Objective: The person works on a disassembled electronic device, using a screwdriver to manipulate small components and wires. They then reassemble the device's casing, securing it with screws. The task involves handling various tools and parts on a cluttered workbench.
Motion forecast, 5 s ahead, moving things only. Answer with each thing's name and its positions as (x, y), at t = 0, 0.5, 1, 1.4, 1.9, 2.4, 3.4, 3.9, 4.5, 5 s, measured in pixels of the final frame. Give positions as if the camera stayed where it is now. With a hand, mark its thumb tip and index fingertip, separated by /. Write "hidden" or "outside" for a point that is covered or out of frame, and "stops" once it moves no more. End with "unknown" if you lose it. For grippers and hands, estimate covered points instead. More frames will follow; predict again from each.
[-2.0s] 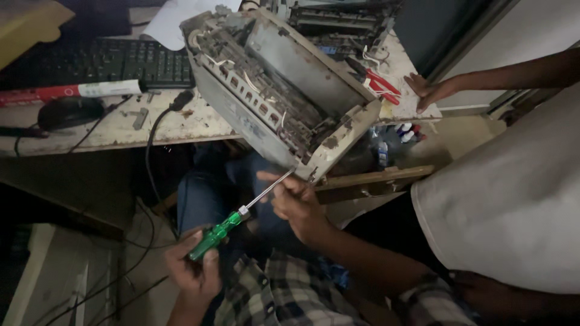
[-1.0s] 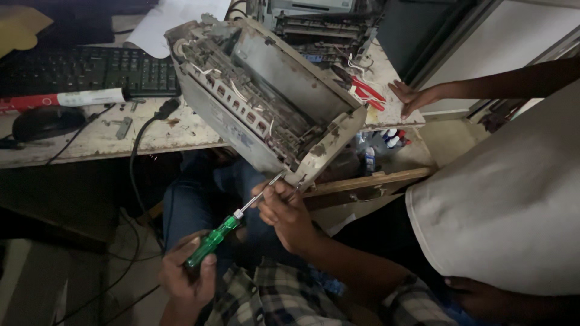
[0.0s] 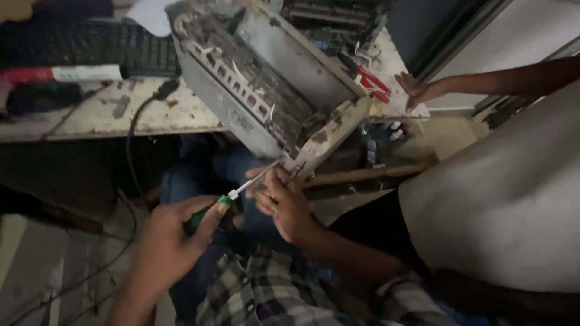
green-handled screwdriver: (226, 200) (224, 200) (236, 198) (232, 195) (233, 206) (233, 198) (221, 203) (221, 205) (227, 210) (235, 215)
thin silver screwdriver: (297, 170) (312, 241) (344, 90) (342, 77) (369, 165) (285, 170) (278, 177) (278, 176) (276, 178) (277, 184)
left hand: (225, 206)/(222, 204) (227, 209)/(224, 196) (230, 215)/(228, 188) (222, 203)/(224, 206) (239, 214)/(228, 202) (236, 200)/(226, 196) (182, 236)/(176, 227) (194, 242)/(171, 226) (206, 240)/(184, 231) (185, 222)/(198, 210)
right hand: (274, 175)/(260, 181) (328, 213)/(298, 204) (328, 76)/(316, 77) (325, 72)/(321, 92) (339, 125)/(333, 131) (264, 180)/(248, 174) (252, 180)/(245, 182) (254, 179)/(248, 181) (252, 187)/(244, 189) (253, 191)/(248, 198)

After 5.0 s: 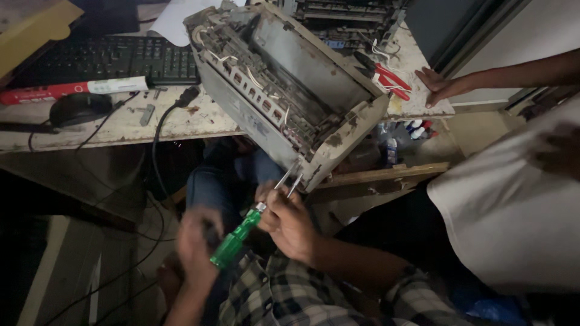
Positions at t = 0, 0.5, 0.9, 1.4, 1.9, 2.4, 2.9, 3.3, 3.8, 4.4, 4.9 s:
green-handled screwdriver: (254, 217) (276, 228) (260, 266) (319, 235) (378, 176) (382, 155) (384, 151) (409, 143) (388, 165) (356, 180) (358, 180)
thin silver screwdriver: (295, 186) (308, 192) hidden hidden hidden hidden hidden (443, 129) (418, 152) (378, 190) (395, 183)
left hand: (207, 224)/(218, 212) (297, 174)/(296, 158) (292, 165)/(288, 158) (191, 115)/(186, 112) (254, 158)/(249, 156) (310, 190)/(293, 170) (309, 187)/(296, 173) (296, 186)/(295, 180) (289, 182)/(287, 184) (290, 186)/(295, 185) (291, 191)/(293, 193)
right hand: (271, 193)/(267, 200) (286, 196)/(284, 209) (265, 241)/(270, 241) (334, 221)/(330, 223) (403, 155)/(383, 145) (403, 128)/(386, 135) (402, 122)/(379, 113) (432, 108)/(417, 121) (408, 146)/(396, 149) (360, 163)/(346, 138) (370, 160)/(351, 154)

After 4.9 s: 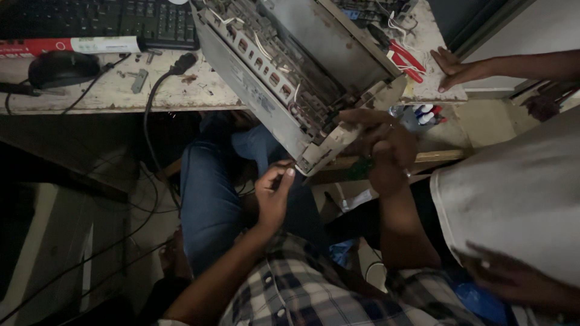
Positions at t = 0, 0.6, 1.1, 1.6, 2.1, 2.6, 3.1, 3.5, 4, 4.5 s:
green-handled screwdriver: (364, 166) (413, 143) (419, 120) (425, 96) (432, 73) stops
thin silver screwdriver: (407, 172) hidden hidden hidden hidden hidden (404, 59) (354, 67) (341, 73) (326, 90)
opened beige printer: (295, 65) (295, 65) (295, 66) (290, 60) (296, 65) (292, 77) (284, 83) (276, 88) stops
left hand: (291, 171)/(293, 173) (296, 171)/(294, 158) (298, 148)/(292, 154) (297, 144)/(289, 158) (297, 140)/(289, 155) (273, 145)/(266, 160) (255, 158)/(253, 169) (252, 165)/(253, 173) (257, 162)/(257, 173) (259, 166)/(257, 180)
right hand: (384, 146)/(361, 138) (442, 113)/(422, 119) (432, 90)/(425, 87) (425, 41)/(430, 43) (413, 39)/(401, 43) (399, 62)/(377, 69) (386, 65)/(386, 43) (356, 52)/(349, 70) (335, 58)/(335, 78) (317, 81)/(325, 97)

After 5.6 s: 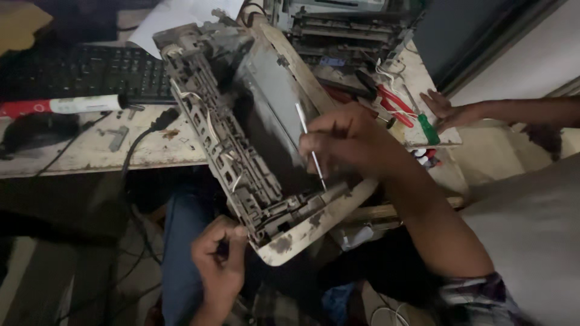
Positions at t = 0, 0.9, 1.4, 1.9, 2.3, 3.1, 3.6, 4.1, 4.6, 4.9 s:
thin silver screwdriver: (311, 147) (334, 117) (337, 124) (336, 141) (328, 153) (331, 154) (354, 135) (503, 131) (425, 146) (421, 150)
left hand: (243, 225)/(237, 246) (252, 223)/(245, 239) (251, 218)/(242, 241) (249, 227)/(241, 243) (249, 231)/(241, 242) (254, 229)/(250, 243) (253, 229)/(247, 242) (246, 219)/(241, 238) stops
right hand: (307, 141)/(305, 156) (339, 103)/(332, 117) (344, 114)/(336, 123) (338, 134)/(333, 133) (323, 151)/(323, 153) (330, 158)/(330, 163) (357, 129)/(346, 132) (494, 135)/(468, 136) (412, 161)/(401, 163) (487, 165)/(480, 157)

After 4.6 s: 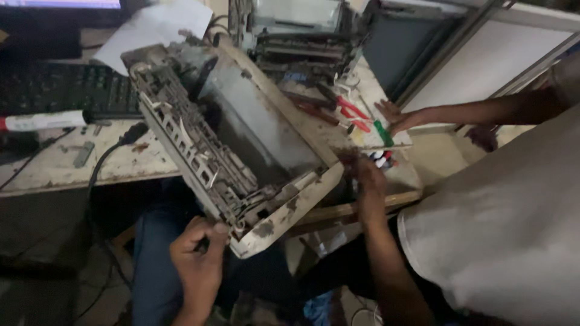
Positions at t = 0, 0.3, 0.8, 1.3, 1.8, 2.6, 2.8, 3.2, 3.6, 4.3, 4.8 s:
thin silver screwdriver: (381, 149) (377, 151) (371, 157) (363, 164) (324, 128) (253, 134) (251, 132) (261, 132) (249, 136) (261, 142) hidden
opened beige printer: (234, 143) (235, 143) (246, 140) (265, 117) (244, 37) (246, 45) (247, 45) (247, 49) (246, 50) (251, 55) (247, 55)
left hand: (223, 221)/(219, 245) (221, 224)/(220, 243) (225, 215)/(222, 239) (160, 108)/(161, 141) (121, 2)/(138, 36) (116, 1)/(130, 42) (117, 1)/(132, 43) (119, 7)/(133, 51) (121, 11)/(134, 55) (124, 19)/(139, 59) (126, 24)/(147, 56)
right hand: (371, 162)/(362, 165) (430, 159)/(424, 153) (318, 177)/(315, 167) (358, 160)/(351, 159) (317, 137)/(311, 129) (256, 147)/(252, 135) (246, 139)/(244, 130) (255, 140)/(257, 131) (248, 140)/(246, 138) (271, 146)/(270, 141) (249, 144)/(243, 161)

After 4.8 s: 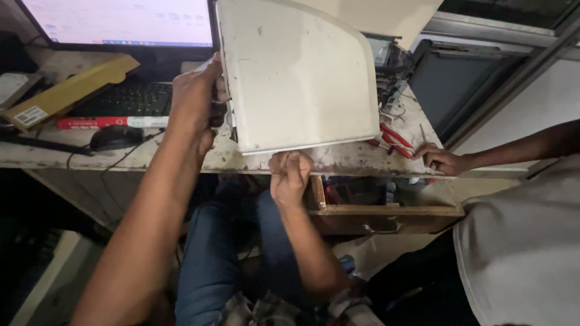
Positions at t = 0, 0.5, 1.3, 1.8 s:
opened beige printer: (299, 80) (304, 86) (307, 88) (307, 92)
left hand: (220, 56)/(229, 77) (219, 60)/(227, 81) (223, 65)/(229, 97) (224, 73)/(231, 106)
right hand: (293, 154)/(286, 169) (301, 158)/(291, 162) (297, 161)/(288, 169) (303, 168)/(298, 185)

